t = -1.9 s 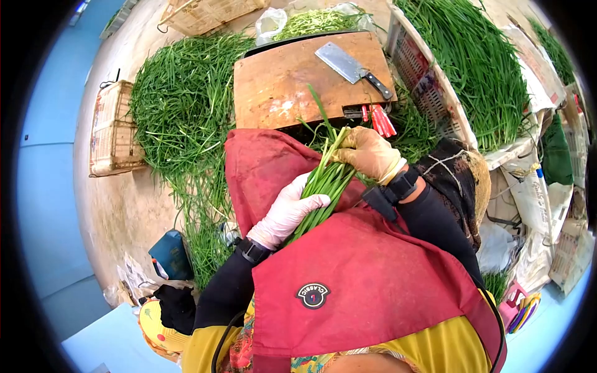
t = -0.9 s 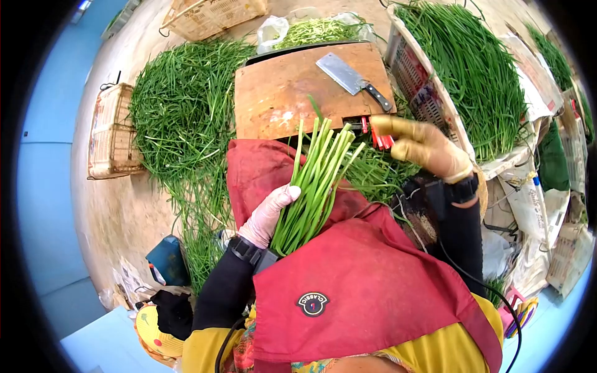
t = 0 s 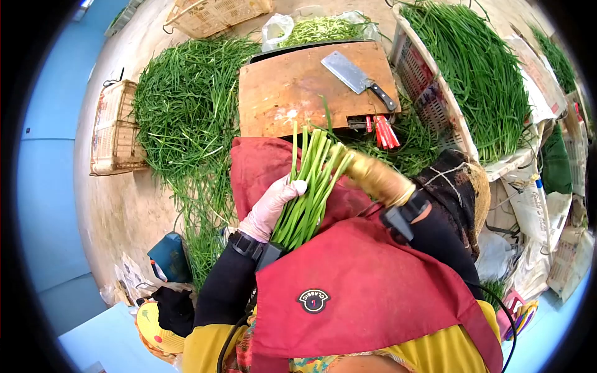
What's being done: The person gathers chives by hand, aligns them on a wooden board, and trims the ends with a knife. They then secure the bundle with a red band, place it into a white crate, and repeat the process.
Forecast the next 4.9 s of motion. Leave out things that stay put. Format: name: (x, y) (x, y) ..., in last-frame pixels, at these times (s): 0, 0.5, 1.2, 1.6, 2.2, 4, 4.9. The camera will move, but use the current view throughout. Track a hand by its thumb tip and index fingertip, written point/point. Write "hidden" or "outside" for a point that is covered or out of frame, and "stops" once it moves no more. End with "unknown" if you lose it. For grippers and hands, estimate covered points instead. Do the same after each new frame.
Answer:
small bunch of chives: (310, 191) (322, 194) (325, 195) (323, 196) (324, 197) (314, 227) (461, 115)
left hand: (303, 180)/(322, 178) (318, 178)/(320, 168) (315, 164)/(319, 167) (321, 163)/(324, 163) (325, 164)/(329, 164) (383, 195)/(386, 125) (275, 179)/(253, 122)
right hand: (350, 154)/(335, 143) (335, 161)/(319, 146) (346, 155)/(328, 141) (345, 157)/(326, 138) (345, 157)/(328, 139) (344, 160)/(337, 142) (554, 113)/(548, 100)

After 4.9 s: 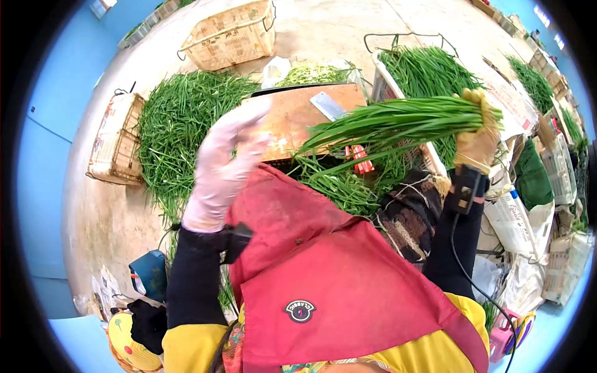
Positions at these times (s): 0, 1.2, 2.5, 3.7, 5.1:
small bunch of chives: (410, 119) (266, 133) (261, 167) (260, 187) (255, 177)
left hand: (272, 142)/(264, 105) (276, 125)/(291, 110) (271, 190)/(280, 173) (270, 200)/(275, 195) (264, 190)/(269, 191)
right hand: (486, 97)/(480, 90) (307, 98)/(313, 62) (331, 115)/(321, 85) (313, 145)/(307, 143) (338, 143)/(334, 140)

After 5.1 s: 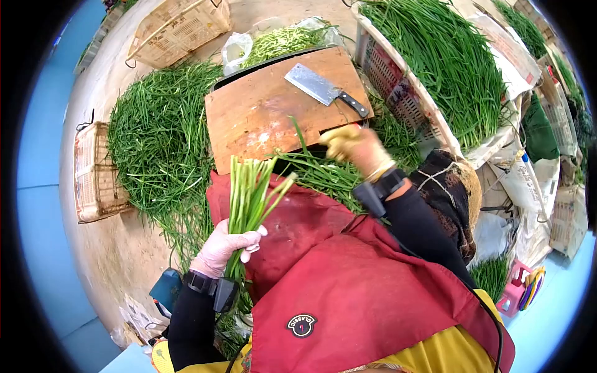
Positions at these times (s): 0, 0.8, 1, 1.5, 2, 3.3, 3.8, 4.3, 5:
small bunch of chives: (243, 219) (239, 214) (239, 214) (200, 194) (199, 159) (183, 114) (266, 82) (277, 106) (283, 103)
red band: hidden (365, 133) (370, 131) (355, 109) (234, 135) (268, 75) (288, 97) (295, 110) (300, 109)
left hand: (258, 236)/(264, 230) (251, 228)/(258, 221) (250, 229)/(258, 222) (210, 211)/(222, 191) (199, 164)/(207, 139) (187, 117)/(199, 109) (270, 83)/(273, 80) (284, 114)/(277, 75) (285, 114)/(277, 74)
right hand: (334, 142)/(328, 138) (378, 138)/(377, 138) (385, 133)/(380, 131) (405, 118)/(396, 97) (330, 212)/(310, 203) (305, 119)/(291, 109) (309, 132)/(304, 128) (309, 135)/(306, 133) (326, 71)/(323, 66)

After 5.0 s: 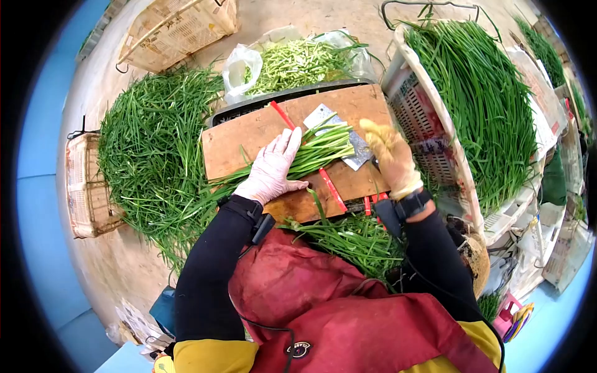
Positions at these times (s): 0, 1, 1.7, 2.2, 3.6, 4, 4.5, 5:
small bunch of chives: (300, 159) (281, 157) stops
large bunch of chives: hidden hidden (512, 146) (510, 145) (534, 143) (540, 175) (508, 180) (508, 170)
thin chive stalk with bud: hidden hidden hidden hidden hidden hidden (466, 188) (471, 217)
left hand: (304, 181)/(297, 127) (312, 179)/(307, 128) (310, 180)/(312, 129) (311, 180)/(311, 129) (307, 177)/(309, 129) (322, 163)/(321, 120) (488, 195)/(487, 189) (490, 208)/(492, 196)
right hand: (364, 138)/(360, 126) (435, 108)/(431, 104) (508, 181)/(529, 180) (507, 176)/(525, 169) (533, 173)/(535, 167) (530, 203)/(523, 192) (496, 202)/(489, 195) (488, 206)/(483, 190)

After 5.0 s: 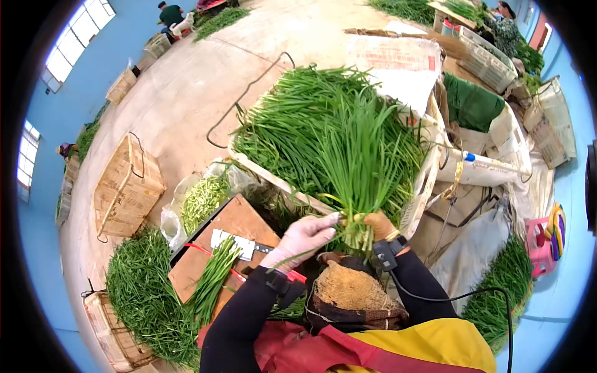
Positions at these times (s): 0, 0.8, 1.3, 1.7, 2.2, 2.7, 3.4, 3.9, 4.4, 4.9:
large bunch of chives: (359, 173) (287, 291) (272, 321) (260, 349) (277, 331) (258, 313) (204, 362) outside outside outside
thin chive stalk with bud: (312, 249) (138, 247) (126, 320) (121, 345) hidden hidden hidden hidden hidden hidden
left hand: (329, 229)/(332, 216) (143, 248)/(162, 248) (106, 322)/(130, 307) (103, 341)/(108, 334) unknown
right hand: (359, 217)/(349, 208) (367, 339)/(340, 314) (364, 359)/(332, 330) outside/(327, 363) (352, 360)/(326, 338) (325, 362)/(313, 348) outside/(276, 362) outside/(272, 365) (289, 362)/(277, 360) (295, 339)/(272, 317)

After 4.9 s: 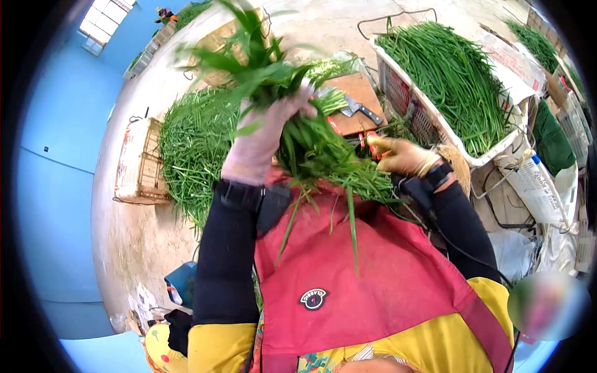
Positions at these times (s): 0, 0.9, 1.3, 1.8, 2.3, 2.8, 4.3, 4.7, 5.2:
large bunch of chives: (289, 112) (254, 96) (206, 118) (253, 144) (248, 136) (251, 144) (209, 132) (237, 127) (217, 140)
left hand: (307, 92)/(307, 87) (232, 24)/(235, 21) (109, 78)/(127, 64) (164, 126)/(174, 113) (151, 140)/(166, 128) (160, 142)/(174, 133) (116, 129)/(130, 124) (152, 112)/(171, 104) (120, 135)/(138, 129)
right hand: (377, 164)/(367, 138) (346, 152)/(336, 140) (355, 178)/(352, 170) (349, 131)/(315, 133) (339, 140)/(313, 137) (341, 163)/(321, 145) (348, 186)/(351, 175) (297, 135)/(299, 113) (370, 182)/(371, 177)

